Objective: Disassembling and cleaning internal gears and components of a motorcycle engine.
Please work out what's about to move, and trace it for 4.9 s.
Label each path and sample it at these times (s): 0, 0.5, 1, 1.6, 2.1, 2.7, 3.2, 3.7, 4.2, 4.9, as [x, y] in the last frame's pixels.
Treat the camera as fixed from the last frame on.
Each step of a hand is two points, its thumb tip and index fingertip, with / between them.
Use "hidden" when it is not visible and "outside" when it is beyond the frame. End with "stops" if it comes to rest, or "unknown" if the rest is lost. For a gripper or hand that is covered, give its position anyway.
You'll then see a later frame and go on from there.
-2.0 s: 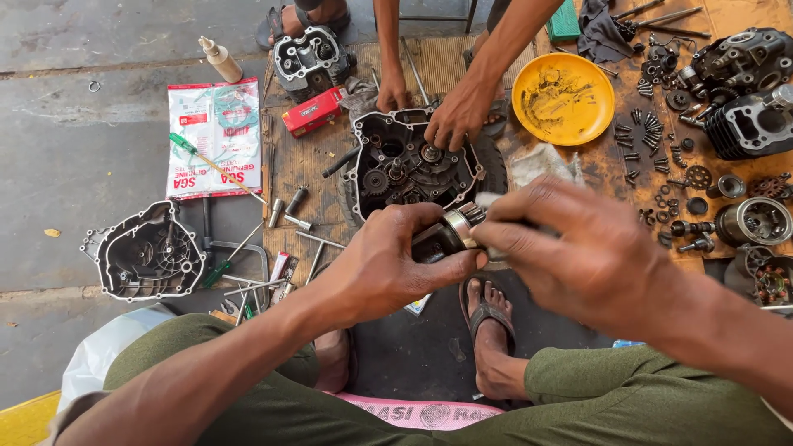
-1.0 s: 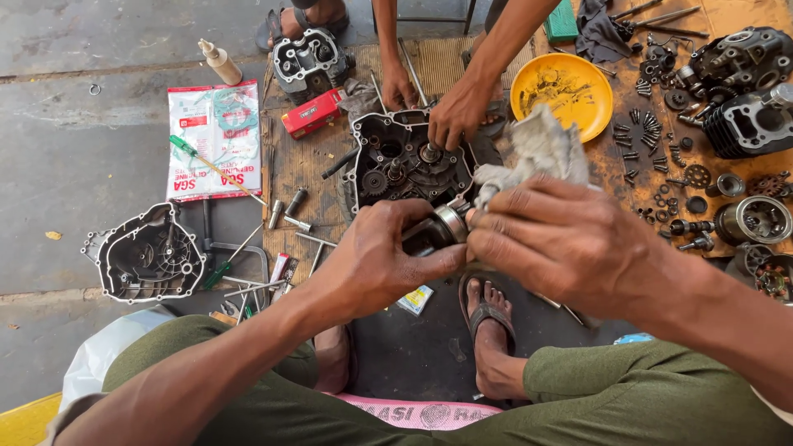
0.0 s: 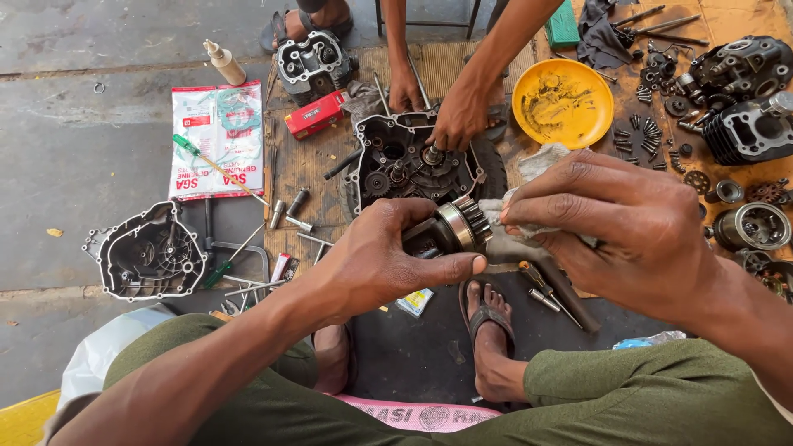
dirty off-white rag: [535, 192] [536, 176] [532, 183] [542, 173] [531, 179] [546, 230] [546, 236] [539, 226] [526, 177] [525, 180]
left hand: [478, 268]/[453, 250] [479, 268]/[454, 256] [464, 263]/[444, 250] [468, 258]/[441, 247] [460, 259]/[441, 246] [473, 271]/[447, 212] [470, 264]/[450, 243] [463, 269]/[461, 250] [468, 272]/[447, 256] [461, 264]/[444, 239]
right hand: [532, 229]/[517, 210] [516, 254]/[484, 228] [494, 260]/[472, 233] [507, 245]/[487, 224] [496, 257]/[478, 241] [549, 213]/[538, 191] [538, 223]/[529, 193] [531, 220]/[522, 195] [503, 259]/[475, 231] [516, 232]/[485, 218]

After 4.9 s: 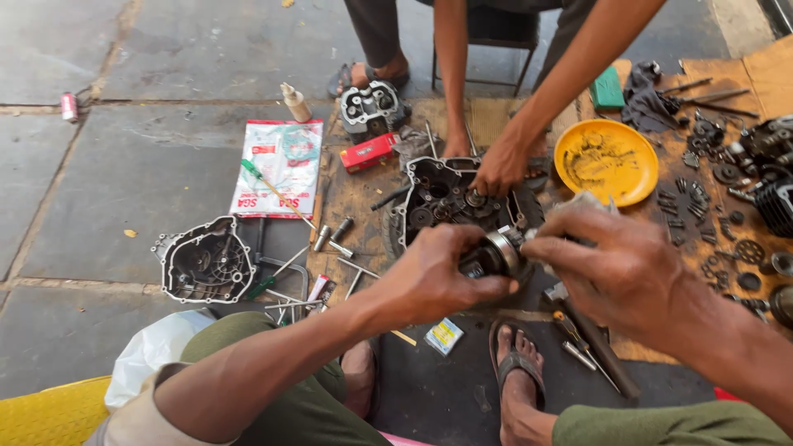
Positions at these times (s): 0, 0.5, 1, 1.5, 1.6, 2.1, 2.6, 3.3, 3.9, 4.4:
dirty off-white rag: [572, 217] [551, 214] [555, 206] [563, 216] [568, 214] [574, 212] [570, 220] [584, 212] [583, 275] [573, 230]
left hand: [508, 287]/[491, 265] [509, 291]/[489, 272] [507, 289]/[487, 271] [510, 296]/[485, 276] [508, 295]/[490, 274] [507, 289]/[492, 271] [503, 291]/[491, 271] [507, 299]/[491, 277] [516, 308]/[488, 286] [521, 300]/[509, 276]
right hand: [561, 263]/[533, 247] [549, 269]/[525, 248] [553, 267]/[520, 250] [550, 279]/[530, 260] [554, 274]/[539, 258] [553, 266]/[556, 254] [540, 278]/[542, 267] [580, 259]/[564, 238] [583, 267]/[582, 250] [555, 303]/[535, 264]

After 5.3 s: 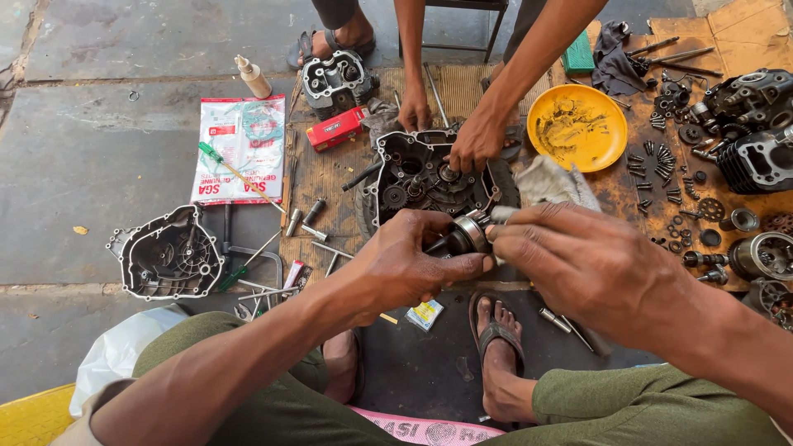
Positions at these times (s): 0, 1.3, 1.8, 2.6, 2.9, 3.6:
metal shaft with bearing and gear: [465, 237] [455, 229] [454, 230] [460, 241] [465, 265] [477, 296]
dirty off-white rag: [549, 190] [539, 177] [537, 175] [558, 172] [549, 266] [544, 300]
left hand: [491, 261]/[476, 266] [475, 262]/[459, 250] [473, 261]/[449, 249] [474, 272]/[461, 264] [478, 304]/[482, 280] [476, 343]/[493, 298]
right hand: [526, 261]/[502, 234] [519, 237]/[512, 222] [520, 242]/[514, 229] [536, 227]/[526, 220] [543, 251]/[535, 228] [518, 287]/[501, 265]

